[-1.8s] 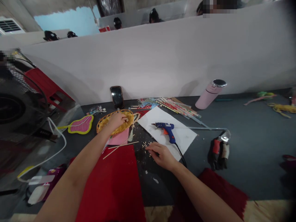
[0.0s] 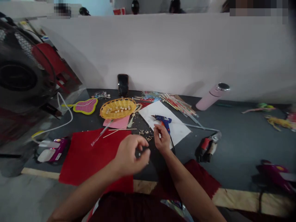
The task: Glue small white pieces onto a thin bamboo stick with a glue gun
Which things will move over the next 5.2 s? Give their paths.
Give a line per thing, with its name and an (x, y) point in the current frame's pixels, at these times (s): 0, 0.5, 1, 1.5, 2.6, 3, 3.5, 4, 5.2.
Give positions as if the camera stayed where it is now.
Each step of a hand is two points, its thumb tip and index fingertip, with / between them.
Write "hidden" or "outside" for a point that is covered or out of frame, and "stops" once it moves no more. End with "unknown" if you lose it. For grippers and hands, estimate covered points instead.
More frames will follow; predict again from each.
short thin bamboo stick piece: hidden hidden hidden hidden hidden hidden (144, 134) (146, 134) (133, 134)
right hand: (156, 130)/(154, 125) (157, 134)/(151, 131) (156, 135)/(151, 133) (156, 133)/(151, 132) (152, 133)/(149, 132) (152, 134)/(149, 133) (147, 136)/(143, 134) (150, 136)/(145, 134) (164, 140)/(164, 135)

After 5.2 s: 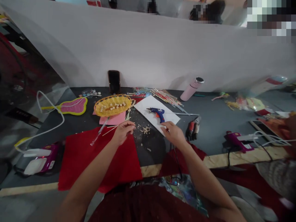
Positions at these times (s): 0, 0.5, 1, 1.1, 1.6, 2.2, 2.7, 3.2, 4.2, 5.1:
blue hot glue gun: (159, 112) (158, 111) (159, 109) (161, 108) (163, 110) (155, 119) stops
short thin bamboo stick piece: (135, 126) (134, 125) (133, 126) (133, 125) (133, 120) (135, 119) stops
right hand: (161, 127)/(161, 124) (161, 116)/(164, 117) (160, 113)/(163, 116) (162, 111)/(163, 114) (161, 119)/(160, 114) (155, 124)/(151, 126) stops

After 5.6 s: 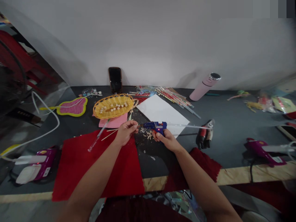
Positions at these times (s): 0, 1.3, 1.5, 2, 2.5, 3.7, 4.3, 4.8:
blue hot glue gun: (158, 126) (162, 104) (167, 104) (161, 111) stops
short thin bamboo stick piece: (138, 125) (138, 125) (138, 125) (139, 126) (139, 124) (144, 128) stops
left hand: (138, 126)/(137, 124) (138, 126)/(138, 125) (138, 126)/(138, 125) (139, 126)/(139, 125) (138, 125)/(138, 124) (143, 130)/(143, 129) stops
right hand: (158, 134)/(156, 136) (161, 105)/(163, 109) (165, 103)/(164, 110) (166, 113)/(166, 116) (147, 136)/(147, 135) (147, 129)/(145, 130) stops

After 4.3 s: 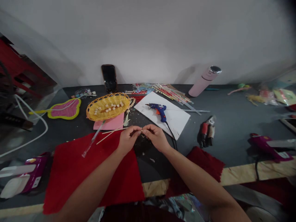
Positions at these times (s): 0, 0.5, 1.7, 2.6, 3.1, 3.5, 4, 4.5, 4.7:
right hand: (144, 130)/(143, 131) (143, 131)/(142, 132) (144, 131)/(143, 132) (143, 132)/(143, 134) (143, 132)/(143, 134) (145, 130)/(144, 132) (162, 117)/(163, 114) (161, 116)/(164, 113) (164, 113)/(164, 114)

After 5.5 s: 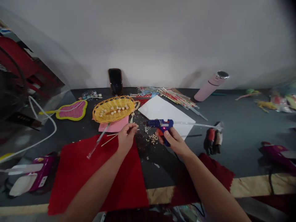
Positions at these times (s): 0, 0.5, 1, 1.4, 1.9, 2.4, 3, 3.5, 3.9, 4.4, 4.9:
blue hot glue gun: (163, 125) (160, 126) (160, 127) (160, 127) (160, 127) (166, 119) (165, 115) stops
short thin bamboo stick piece: (137, 126) (137, 126) (138, 126) (138, 126) (137, 126) (138, 127) (137, 127) (140, 129) (141, 129) (145, 132) (146, 134)
small white piece: (138, 126) (138, 126) (138, 126) (138, 126) (138, 126) (138, 127) (138, 127) (140, 129) (141, 129) (145, 132) hidden
left hand: (136, 127)/(136, 126) (136, 127)/(136, 126) (136, 128)/(137, 126) (136, 128)/(137, 126) (136, 128)/(136, 126) (137, 128)/(137, 126) (137, 128)/(137, 126) (138, 129)/(139, 128) (140, 130)/(140, 129) (143, 134)/(144, 132) (145, 135)/(146, 134)
right hand: (165, 131)/(160, 131) (162, 134)/(157, 133) (162, 134)/(158, 134) (161, 135)/(158, 136) (161, 134)/(157, 135) (167, 126)/(166, 126) (171, 119)/(171, 115) (158, 136)/(153, 137) (148, 140)/(147, 139) (153, 132)/(151, 134) (150, 135)/(148, 135)

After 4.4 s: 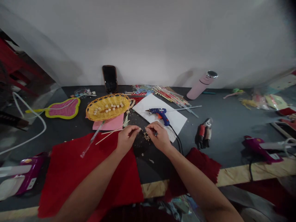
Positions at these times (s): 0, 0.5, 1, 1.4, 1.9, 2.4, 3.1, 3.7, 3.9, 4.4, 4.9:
left hand: (138, 130)/(139, 129) (140, 132)/(141, 131) (140, 132)/(142, 131) (140, 134)/(143, 132) (141, 132)/(141, 130) (142, 133)/(143, 135) (141, 133)/(143, 136) (142, 133)/(142, 136) stops
right hand: (148, 129)/(146, 130) (145, 131)/(144, 131) (145, 131)/(143, 130) (144, 133)/(142, 132) (146, 132)/(144, 131) (145, 135)/(142, 132) (145, 135)/(142, 132) (145, 136)/(142, 131) (145, 135)/(143, 133) stops

